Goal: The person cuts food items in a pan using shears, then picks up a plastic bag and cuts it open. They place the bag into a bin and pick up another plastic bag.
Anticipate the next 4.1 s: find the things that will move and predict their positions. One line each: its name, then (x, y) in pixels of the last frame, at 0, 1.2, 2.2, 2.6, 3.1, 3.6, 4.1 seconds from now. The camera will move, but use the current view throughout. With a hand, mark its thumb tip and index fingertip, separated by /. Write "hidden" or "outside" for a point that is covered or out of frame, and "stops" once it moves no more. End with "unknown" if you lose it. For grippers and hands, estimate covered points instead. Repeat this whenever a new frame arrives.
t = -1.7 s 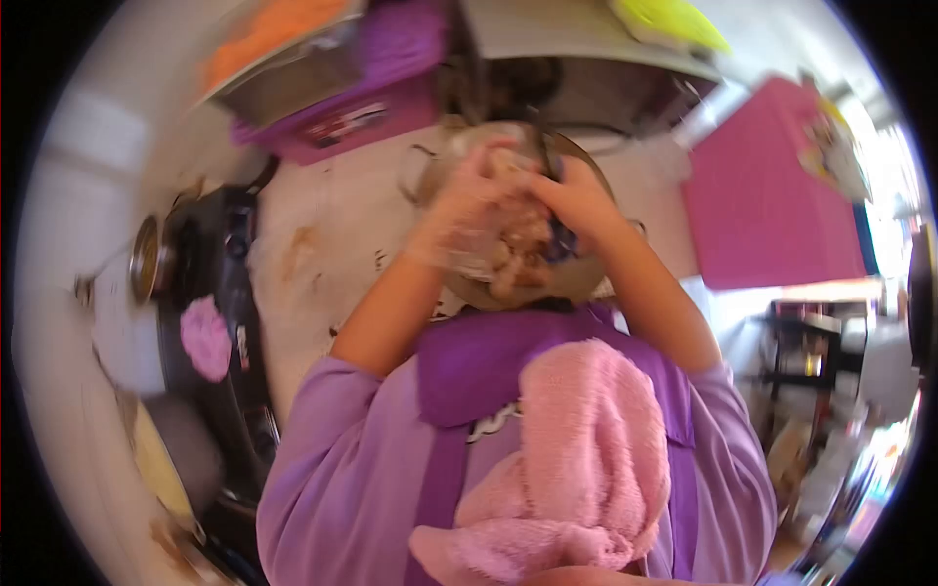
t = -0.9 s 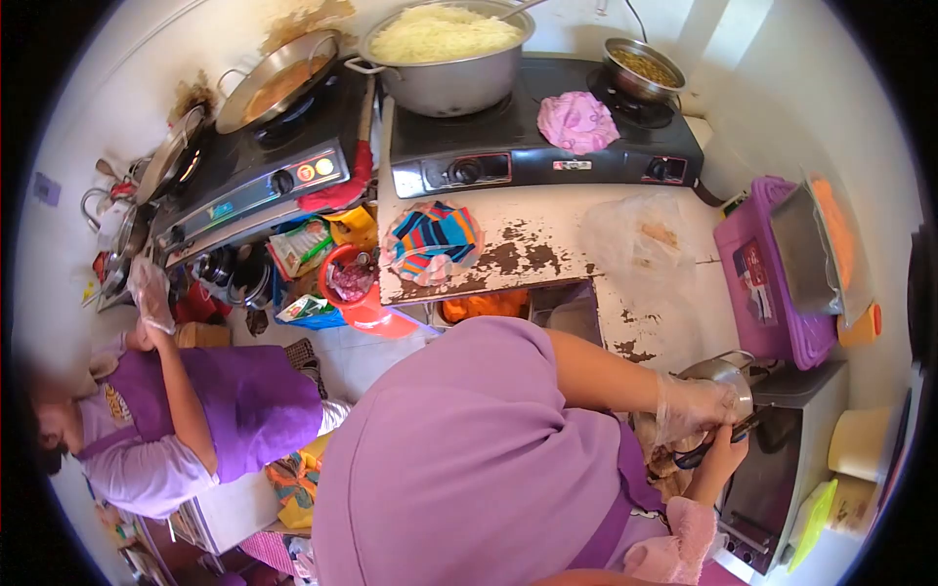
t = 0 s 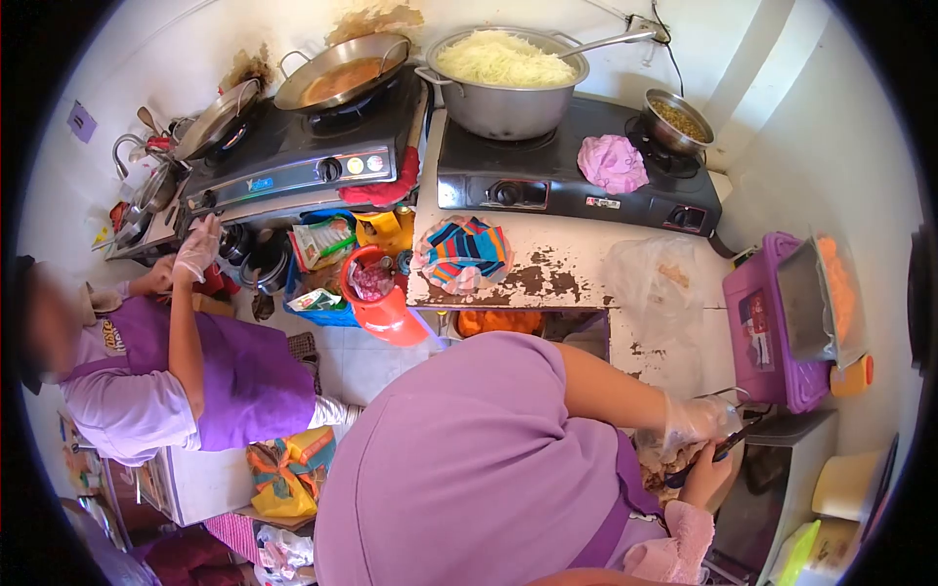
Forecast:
blue and black utility knife: (718, 450) (722, 450) (696, 482) (708, 486) (704, 505) stops
left hand: (716, 441)/(711, 439) (711, 444)/(711, 440) (716, 453)/(711, 449) (718, 462)/(718, 465) (721, 471)/(715, 484) (737, 460)/(727, 483) (704, 482)/(720, 480)
right hand: (710, 440)/(709, 442) (706, 440)/(707, 446) (707, 460)/(707, 464) (710, 469)/(707, 474) (707, 487)/(712, 486) (717, 485)/(724, 481) (710, 483)/(717, 474)

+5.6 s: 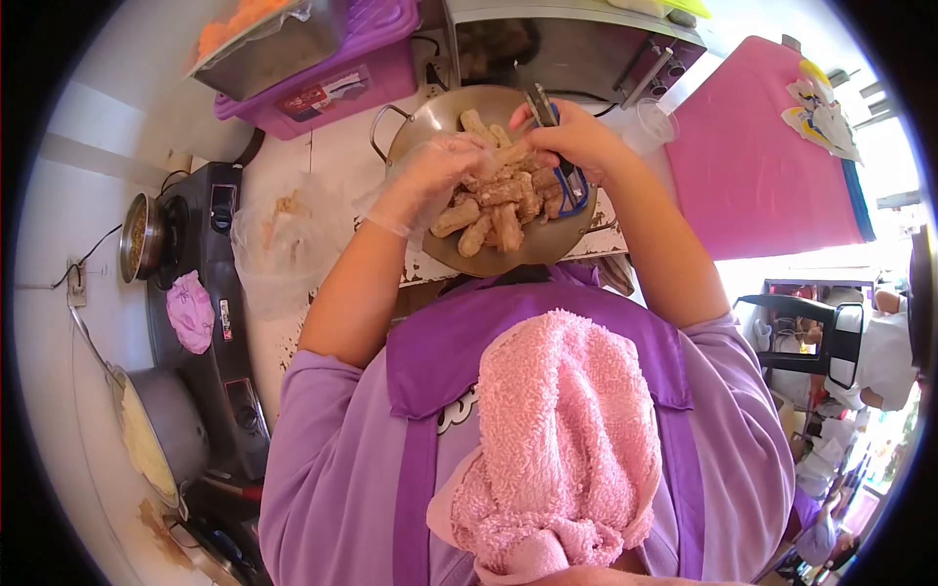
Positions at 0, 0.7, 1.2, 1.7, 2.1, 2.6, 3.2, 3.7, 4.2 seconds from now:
blue and black utility knife: (557, 149) (553, 142) (483, 81) (244, 213) (301, 134) (648, 163) (654, 197) stops
translucent sausage casing: (509, 152) (507, 151) (454, 113) (256, 233) hidden hidden hidden hidden hidden
left hand: (483, 165)/(486, 177) (481, 180)/(493, 173) (451, 178)/(432, 132) (450, 198)/(444, 166) (460, 188)/(460, 164) (562, 188)/(563, 154) (560, 189)/(566, 154) (577, 207)/(576, 198) (589, 205)/(584, 200)
right hand: (530, 143)/(517, 129) (528, 132)/(516, 117) (463, 93)/(459, 82) (255, 228)/(254, 215) (276, 172)/(288, 151) (622, 152)/(619, 141) (634, 181)/(629, 172) (639, 177)/(634, 171) (654, 169)/(648, 166)

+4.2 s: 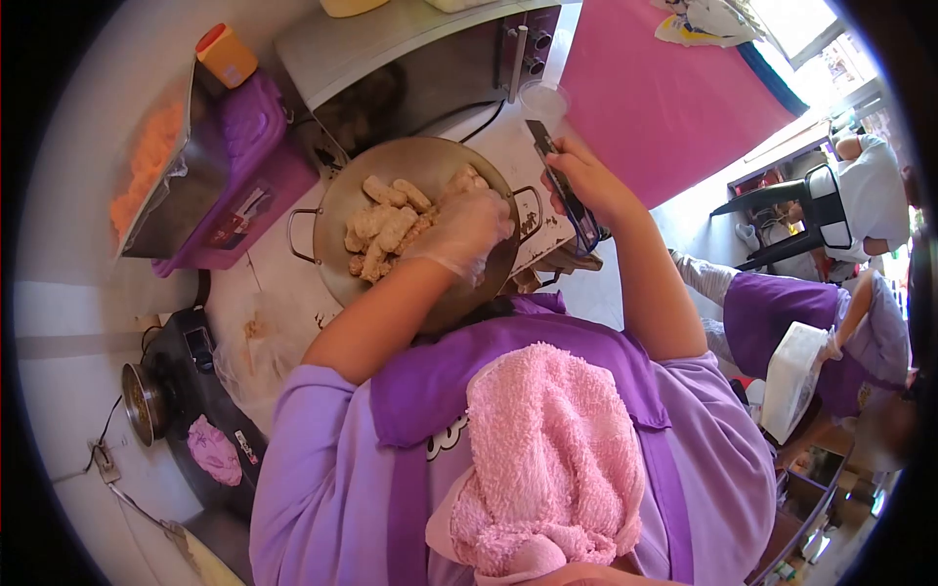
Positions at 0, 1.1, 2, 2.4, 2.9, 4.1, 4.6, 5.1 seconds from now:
blue and black utility knife: (563, 183) (386, 208) (412, 213) (406, 196) (436, 187) (429, 201) (432, 211) (455, 200)
short pale sausage link: hidden (376, 197) (355, 210) (381, 209) (394, 215) (397, 205) (395, 216) (418, 224)
left hand: (504, 222)/(499, 219) (347, 185)/(382, 178) (317, 200)/(345, 195) (345, 191)/(381, 178) (365, 182)/(396, 180) (417, 210)/(411, 200) (424, 219)/(420, 204) (394, 205)/(417, 197)
right hand: (547, 161)/(541, 159) (416, 231)/(413, 215) (400, 229)/(411, 213) (394, 205)/(407, 195) (413, 196)/(418, 199) (429, 220)/(429, 206) (434, 229)/(436, 220) (433, 210)/(435, 209)

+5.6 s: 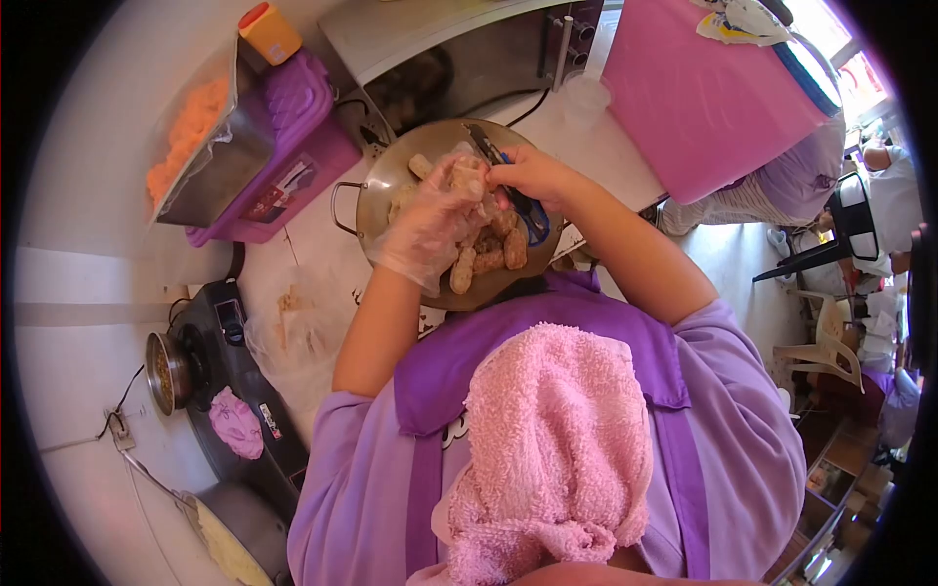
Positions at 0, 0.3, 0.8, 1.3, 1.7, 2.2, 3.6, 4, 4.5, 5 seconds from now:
blue and black utility knife: (507, 179) (506, 184) (503, 177) (500, 172) (517, 162) (510, 152) (614, 167) (606, 168) (592, 172) (588, 171)
short pale sausage link: (466, 177) (460, 177) (462, 187) (456, 185) (461, 210) (453, 226) hidden hidden hidden hidden
left hand: (475, 194)/(468, 155) (466, 195)/(466, 159) (464, 195)/(486, 163) (465, 204)/(469, 155) (474, 217)/(478, 187) (437, 189)/(451, 191) (527, 200)/(517, 167) (522, 197)/(519, 164) (516, 200)/(522, 158) (516, 201)/(519, 170)
right hand: (482, 177)/(482, 182) (482, 175)/(478, 178) (478, 166)/(480, 178) (480, 165)/(478, 172) (492, 162)/(491, 163) (482, 149)/(485, 152) (596, 156)/(588, 154) (588, 160)/(580, 157) (573, 162)/(565, 159) (569, 162)/(561, 161)

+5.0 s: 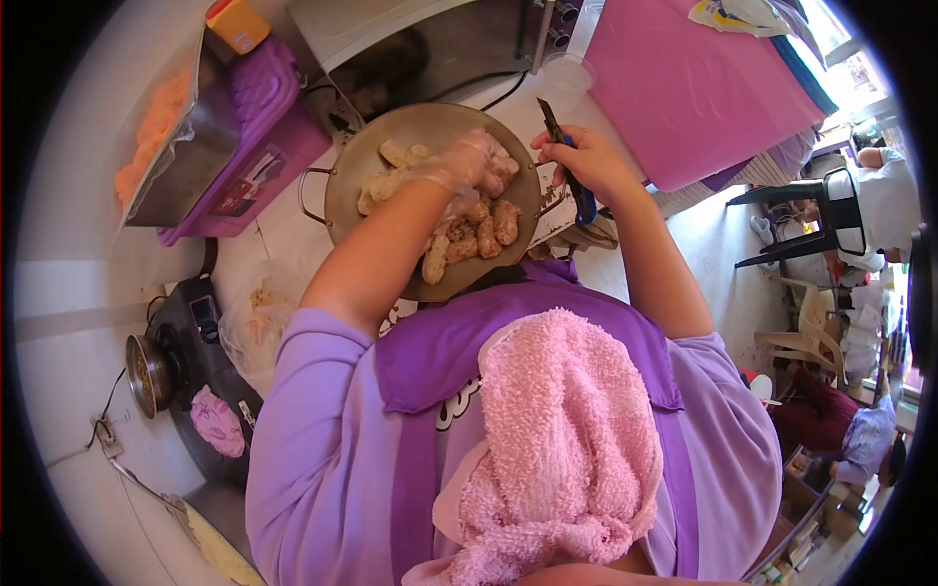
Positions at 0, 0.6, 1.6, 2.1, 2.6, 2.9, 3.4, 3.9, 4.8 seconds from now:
blue and black utility knife: (564, 158) (551, 164) (457, 148) (424, 161) (422, 176) (438, 155) (442, 147) (473, 160) (467, 154)
short pale sausage link: (500, 160) (452, 120) (433, 155) (402, 147) (391, 150) (391, 153) (407, 152) (422, 161) (428, 158)
left hand: (489, 188)/(492, 156) (457, 125)/(449, 106) (414, 126)/(440, 132) (382, 124)/(413, 127) (349, 138)/(384, 125) (345, 141)/(382, 128) (391, 137)/(418, 126) (379, 134)/(425, 133) (443, 169)/(431, 133)
right hand: (544, 149)/(535, 147) (534, 148)/(528, 142) (449, 149)/(465, 160) (430, 176)/(447, 178) (447, 200)/(451, 193) (428, 167)/(450, 163) (435, 163)/(448, 157) (444, 160)/(451, 164) (451, 170)/(459, 162)

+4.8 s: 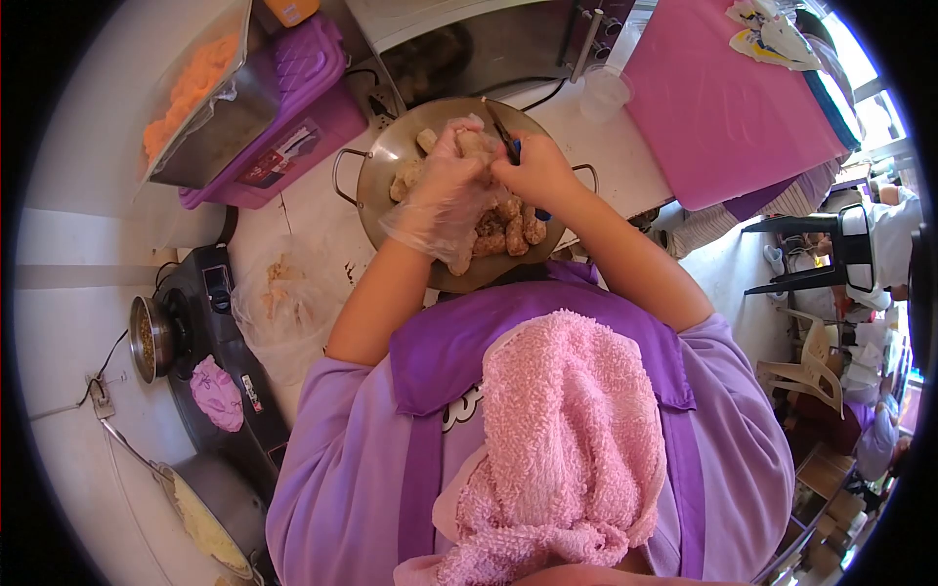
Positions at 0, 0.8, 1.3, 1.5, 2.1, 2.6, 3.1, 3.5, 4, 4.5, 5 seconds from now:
blue and black utility knife: (511, 149) (506, 155) (499, 152) (501, 153) (520, 169) (524, 175) (524, 164) (519, 164) (523, 159) (523, 162) (538, 147)
short pale sausage link: (473, 148) (462, 154) (465, 154) (472, 159) (482, 178) (477, 181) (484, 176) (487, 180) (478, 165) (481, 200) (495, 199)
translucent sausage casing: hidden hidden hidden hidden hidden hidden hidden hidden (477, 149) (479, 164) (494, 163)
left hand: (488, 160)/(480, 124) (470, 153)/(461, 135) (481, 156)/(467, 145) (488, 166)/(473, 152) (477, 168)/(469, 149) (466, 161)/(471, 145) (483, 154)/(489, 146) (489, 181)/(501, 145) (477, 161)/(479, 125) (473, 185)/(491, 138) (470, 200)/(484, 166)
right hand: (495, 162)/(501, 156) (486, 170)/(493, 163) (490, 171)/(501, 165) (492, 169)/(504, 160) (500, 174)/(507, 174) (496, 177)/(499, 173) (495, 167)/(497, 163) (492, 173)/(495, 171) (496, 161)/(494, 159) (503, 164)/(494, 159) (516, 151)/(506, 147)

